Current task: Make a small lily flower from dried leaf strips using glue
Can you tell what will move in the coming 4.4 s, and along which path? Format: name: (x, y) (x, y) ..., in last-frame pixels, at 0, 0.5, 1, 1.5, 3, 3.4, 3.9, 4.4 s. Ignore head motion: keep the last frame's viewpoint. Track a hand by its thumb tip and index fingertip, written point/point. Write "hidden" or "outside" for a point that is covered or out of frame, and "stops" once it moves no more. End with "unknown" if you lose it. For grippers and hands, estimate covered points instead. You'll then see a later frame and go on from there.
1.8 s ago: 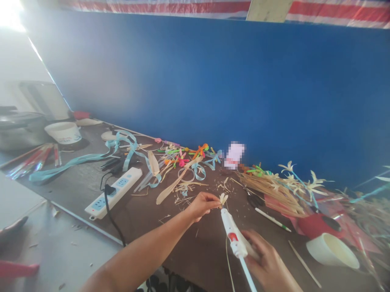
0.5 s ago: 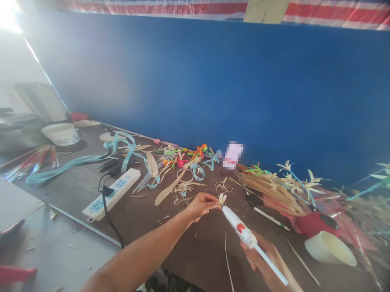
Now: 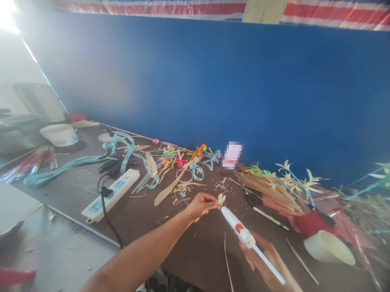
white hot glue gun: (239, 228) (253, 229) (270, 221) stops
left hand: (220, 204)/(221, 207) (220, 204)/(220, 207) (219, 199)/(220, 203) (218, 198)/(219, 202) (218, 199)/(218, 199) (219, 200)/(222, 200) stops
right hand: (243, 244)/(242, 250) (255, 248)/(251, 236) (276, 231)/(283, 218) (221, 198)/(218, 198) (223, 202)/(224, 200) (223, 201)/(222, 201) stops

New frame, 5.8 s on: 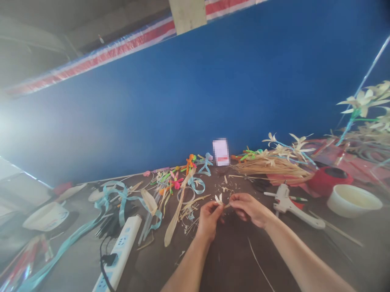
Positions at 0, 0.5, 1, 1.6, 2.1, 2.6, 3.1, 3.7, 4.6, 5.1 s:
small dried-leaf lily flower: (219, 200) (218, 199) (219, 200) (219, 200) (220, 200) (220, 200) (219, 200) (217, 198) (221, 205) (223, 209)
left hand: (223, 206)/(224, 207) (222, 205)/(222, 206) (224, 206)/(225, 208) (222, 205)/(223, 206) (223, 207)/(225, 207) (222, 206)/(224, 206) (222, 206)/(223, 205) (220, 204)/(220, 204) (225, 211)/(227, 211) (230, 216)/(230, 216)
right hand: (231, 203)/(232, 205) (227, 204)/(228, 206) (230, 203)/(229, 208) (227, 203)/(228, 206) (226, 202)/(227, 206) (225, 204)/(225, 206) (224, 204)/(224, 206) (224, 206)/(224, 208) (227, 212)/(228, 214) (229, 214)/(230, 217)

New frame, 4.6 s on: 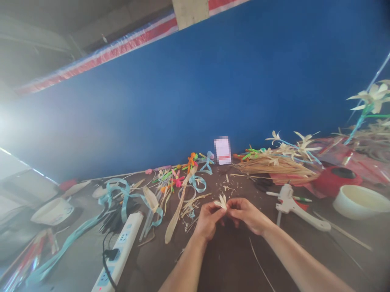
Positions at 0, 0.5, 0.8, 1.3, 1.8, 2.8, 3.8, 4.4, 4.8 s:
white hot glue gun: (288, 202) (288, 202) (288, 202) (288, 202) (288, 202) (288, 202) (288, 202) (289, 203) (299, 209)
right hand: (227, 211)/(229, 212) (229, 213)/(231, 215) (228, 212)/(230, 213) (228, 208)/(227, 206) (227, 206)/(229, 210) (227, 207)/(229, 211) (228, 205)/(229, 208) (297, 215)/(297, 202) (302, 220)/(296, 206)

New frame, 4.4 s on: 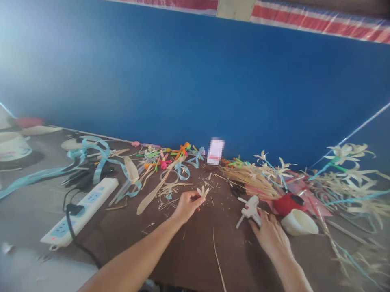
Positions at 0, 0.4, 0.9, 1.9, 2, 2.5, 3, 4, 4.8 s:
white hot glue gun: (252, 210) (260, 216) (234, 221) (230, 221) stops
left hand: (205, 199)/(205, 201) (206, 199)/(206, 201) (207, 202)/(208, 203) (208, 203)/(209, 206) stops
right hand: (255, 220)/(259, 211) (260, 224)/(258, 213) (228, 229)/(227, 226) (225, 228)/(228, 235) (226, 228)/(228, 235) (225, 229)/(227, 227) stops

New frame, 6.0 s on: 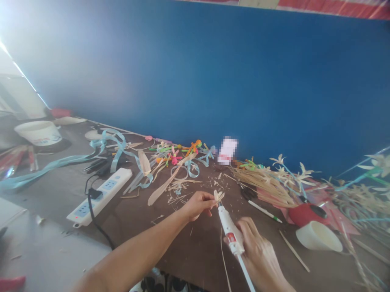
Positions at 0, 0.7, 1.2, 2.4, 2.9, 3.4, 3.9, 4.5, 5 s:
right hand: (236, 239)/(236, 233) (243, 245)/(234, 226) (242, 247)/(231, 227) (237, 244)/(233, 236) (234, 239)/(235, 238) (235, 238)/(237, 236) (235, 238)/(237, 236) stops

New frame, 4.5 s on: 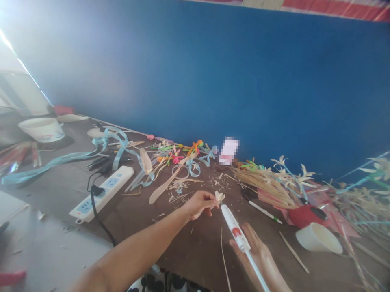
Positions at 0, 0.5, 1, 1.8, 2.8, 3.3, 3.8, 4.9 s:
white hot glue gun: (235, 230) (238, 228) (241, 226) (241, 226) (241, 227) (241, 227) (241, 227) (274, 209)
right hand: (235, 238)/(237, 237) (237, 240)/(236, 230) (239, 240)/(240, 226) (241, 240)/(240, 229) (241, 240)/(239, 229) unknown

